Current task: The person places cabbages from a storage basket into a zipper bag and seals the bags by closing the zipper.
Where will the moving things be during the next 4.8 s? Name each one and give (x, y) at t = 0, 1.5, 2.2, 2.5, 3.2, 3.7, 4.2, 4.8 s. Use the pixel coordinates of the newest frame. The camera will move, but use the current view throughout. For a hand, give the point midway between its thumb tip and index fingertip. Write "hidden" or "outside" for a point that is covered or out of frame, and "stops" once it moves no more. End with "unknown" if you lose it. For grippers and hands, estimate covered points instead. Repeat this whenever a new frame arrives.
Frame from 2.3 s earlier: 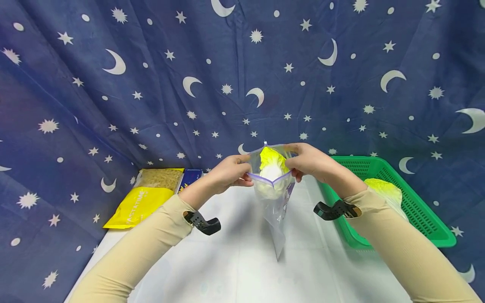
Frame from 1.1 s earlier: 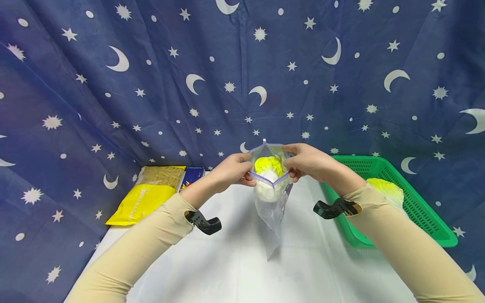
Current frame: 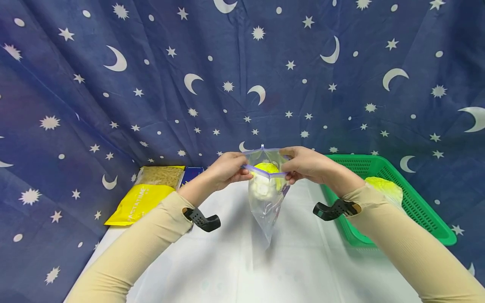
clear zipper bag with purple seal: (266, 190) (266, 185) (264, 188) (261, 188) (231, 187) (233, 192) (239, 198) (244, 197)
napa cabbage: (266, 183) (264, 196) (263, 203) (260, 202) (215, 204) (214, 209) (218, 209) (219, 204)
left hand: (249, 162) (249, 152) (243, 156) (237, 155) (224, 152) (232, 163) (246, 171) (254, 174)
right hand: (280, 161) (282, 155) (279, 157) (276, 156) (258, 171) (260, 180) (271, 187) (284, 183)

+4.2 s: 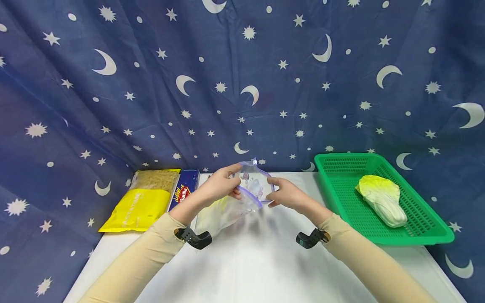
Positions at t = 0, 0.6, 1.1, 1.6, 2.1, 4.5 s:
napa cabbage: (382, 199) (382, 199) (382, 199) (382, 199) (378, 199) (366, 200)
left hand: (240, 173) (248, 176) (249, 179) (250, 180) unknown
right hand: (266, 188) (280, 184) (321, 171) (361, 176) (379, 187) (370, 200)

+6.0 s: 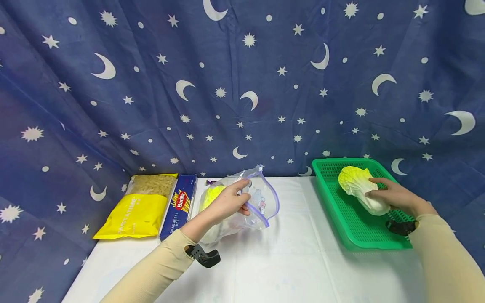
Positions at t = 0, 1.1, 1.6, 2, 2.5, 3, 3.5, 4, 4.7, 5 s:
napa cabbage: (363, 189) (332, 167) (313, 167) (300, 169) (289, 180) (280, 197) (275, 199) (274, 197) (271, 200) (270, 197)
right hand: (366, 185) (341, 167) (322, 168) (310, 172) (300, 183) (288, 195) (284, 192) (280, 190) (274, 194) (274, 190)

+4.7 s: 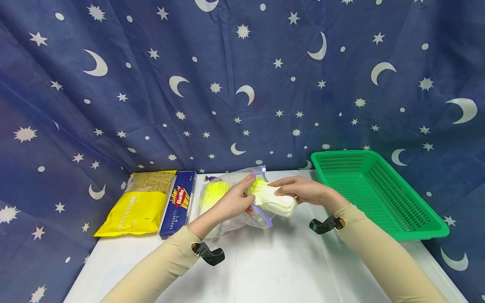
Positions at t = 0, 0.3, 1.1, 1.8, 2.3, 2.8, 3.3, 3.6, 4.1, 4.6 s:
clear zipper bag with purple seal: (235, 204) (235, 204) (235, 203) (235, 201) (238, 200) (241, 199) (243, 199) (243, 198) (242, 195) (236, 195)
napa cabbage: (214, 206) (214, 206) (214, 206) (214, 206) (214, 206) (214, 206) (214, 206) (214, 206) (221, 209) (209, 217)
napa cabbage: (269, 195) (268, 192) (265, 192) (261, 188) (258, 187) (258, 189) (260, 191) (260, 191) (255, 188) (248, 181)
left hand: (255, 186) (254, 186) (253, 187) (253, 189) (253, 187) (256, 188) (255, 187) (254, 186) (248, 179) (237, 172)
right hand: (272, 189) (272, 185) (271, 187) (269, 183) (266, 185) (264, 188) (276, 187) (280, 197) (275, 191) (269, 180)

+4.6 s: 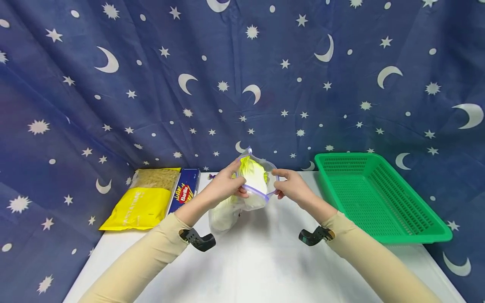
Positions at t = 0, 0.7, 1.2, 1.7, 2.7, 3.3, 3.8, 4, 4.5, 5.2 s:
clear zipper bag with purple seal: (240, 193) (238, 193) (239, 190) (241, 189) (254, 190) stops
napa cabbage: (223, 209) (224, 210) (225, 210) (233, 212) (252, 214) stops
napa cabbage: (253, 180) (248, 183) (245, 183) (243, 190) (255, 195) stops
left hand: (242, 170) (237, 164) (234, 160) (234, 156) (244, 158) (241, 158) (236, 153) (227, 149) (234, 142) (226, 151)
right hand: (273, 179) (268, 171) (265, 167) (263, 160) (266, 159) (269, 152) (269, 168) (269, 175) (270, 180) (281, 184)

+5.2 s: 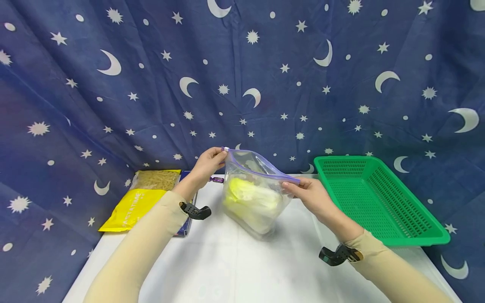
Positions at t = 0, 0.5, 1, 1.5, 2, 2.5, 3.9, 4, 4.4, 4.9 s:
clear zipper bag with purple seal: (256, 192) (258, 190) (262, 186) (265, 190) (265, 191) stops
napa cabbage: (250, 215) (254, 213) (259, 208) (263, 215) (262, 214) (262, 217) stops
napa cabbage: (254, 195) (258, 195) (263, 188) (267, 191) (267, 191) (267, 194) stops
left hand: (226, 153) (218, 158) (219, 160) (222, 160) (222, 163) stops
right hand: (281, 186) (289, 168) (294, 158) (299, 157) (300, 159) (301, 161) (238, 157) (233, 160) (228, 163) (227, 166)

